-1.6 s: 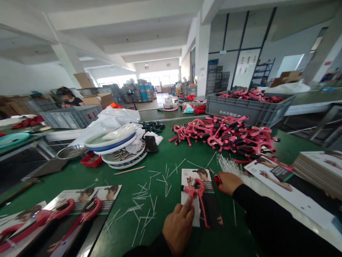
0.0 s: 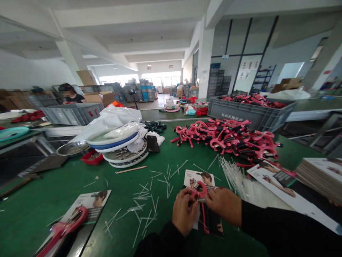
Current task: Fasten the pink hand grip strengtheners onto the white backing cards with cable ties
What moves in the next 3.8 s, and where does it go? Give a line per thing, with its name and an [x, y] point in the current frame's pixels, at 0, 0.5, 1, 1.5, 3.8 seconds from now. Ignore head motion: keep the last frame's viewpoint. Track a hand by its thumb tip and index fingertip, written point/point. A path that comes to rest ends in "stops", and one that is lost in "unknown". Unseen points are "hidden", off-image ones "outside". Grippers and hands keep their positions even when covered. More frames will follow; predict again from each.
pink hand grip on backing card: [202, 200] [203, 202] [202, 203] [200, 202] [36, 244]
red-handled scissors: [209, 200] [214, 211] [214, 216] [207, 212] [208, 194]
left hand: [194, 202]/[197, 204] [195, 198]/[197, 201] [189, 211]/[189, 207] [189, 207]/[190, 204] [167, 201]/[170, 188]
right hand: [210, 198]/[208, 202] [216, 209]/[212, 209] [219, 228]/[212, 214] [211, 223]/[204, 212] [216, 204]/[209, 197]

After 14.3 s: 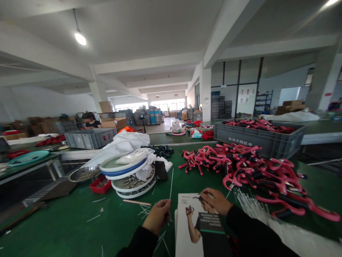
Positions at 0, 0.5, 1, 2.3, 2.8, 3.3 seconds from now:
stack of white backing cards: [200, 228] [201, 235] [201, 243] [215, 231] stops
white cable tie: [171, 187] [175, 184] [197, 188] hidden hidden outside
left hand: [169, 197]/[171, 205] [180, 204]/[180, 207] [185, 211]/[185, 223] [182, 214]/[175, 203] [183, 216]/[174, 203] [194, 223]/[180, 203]
right hand: [201, 192]/[201, 197] [201, 192]/[201, 197] [200, 201]/[192, 197] unknown

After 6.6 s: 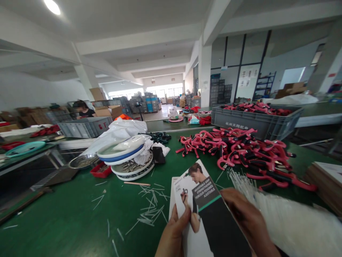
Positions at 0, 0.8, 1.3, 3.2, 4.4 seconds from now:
white printed backing card: [206, 214] [197, 212] [195, 210] [189, 213] [187, 215]
white cable tie: hidden [205, 201] [208, 200] [218, 194] [205, 215]
left hand: [190, 203]/[185, 192] [189, 202]/[181, 190] [185, 194]/[182, 186] [173, 224]/[164, 207] [181, 233]/[187, 230]
right hand: [228, 198]/[220, 195] [209, 218]/[202, 218] [212, 215]/[209, 199] [215, 198]/[220, 200] [214, 197]/[212, 205]

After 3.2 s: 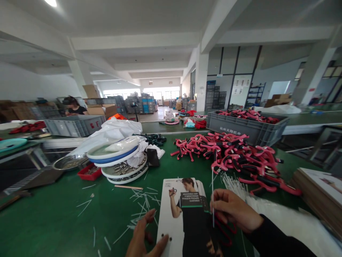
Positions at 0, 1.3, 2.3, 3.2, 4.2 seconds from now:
white printed backing card: [183, 218] [181, 221] [176, 222] hidden [182, 200]
white cable tie: [213, 198] [199, 221] [195, 233] [185, 236] [197, 221]
left hand: [166, 231]/[157, 212] [174, 241]/[180, 237] [160, 239]/[158, 239] unknown
right hand: [210, 203]/[215, 205] [209, 202]/[207, 210] [194, 232]/[190, 243] [184, 240]/[176, 241] [209, 234]/[202, 217]

